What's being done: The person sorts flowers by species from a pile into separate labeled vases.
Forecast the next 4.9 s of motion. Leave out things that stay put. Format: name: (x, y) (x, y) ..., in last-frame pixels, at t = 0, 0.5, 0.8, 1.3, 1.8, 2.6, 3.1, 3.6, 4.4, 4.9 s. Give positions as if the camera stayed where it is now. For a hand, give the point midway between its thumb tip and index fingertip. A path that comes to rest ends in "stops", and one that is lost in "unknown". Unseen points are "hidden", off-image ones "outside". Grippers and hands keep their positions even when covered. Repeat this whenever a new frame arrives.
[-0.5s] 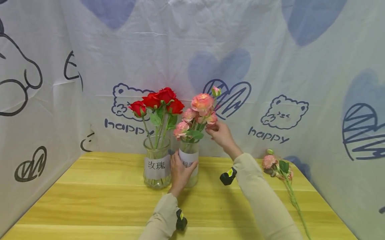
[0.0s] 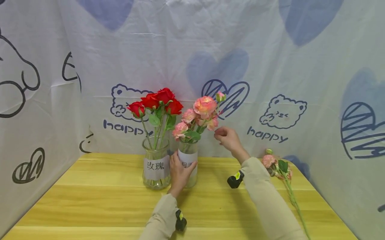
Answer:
pink rose stem with bud: (283, 175) (283, 175) (283, 175) (283, 175) (283, 175) (283, 175) (285, 175) (285, 173) (286, 161) (283, 158)
right hand: (213, 133) (226, 137) (237, 140) (253, 146) (270, 159) (285, 178) (283, 186) (281, 184) (269, 171) (265, 167)

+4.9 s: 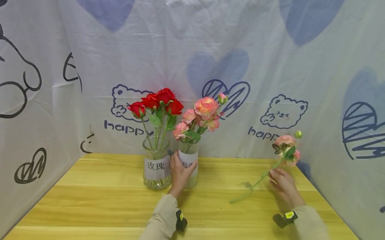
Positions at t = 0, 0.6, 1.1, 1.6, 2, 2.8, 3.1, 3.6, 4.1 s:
pink rose stem with bud: (283, 159) (281, 148) (279, 133) (270, 120) (264, 111) (253, 96) (243, 88) (217, 99) (229, 124)
right hand: (265, 167) (263, 154) (260, 138) (251, 125) (243, 118) (232, 111) (225, 107) (208, 119) (213, 132)

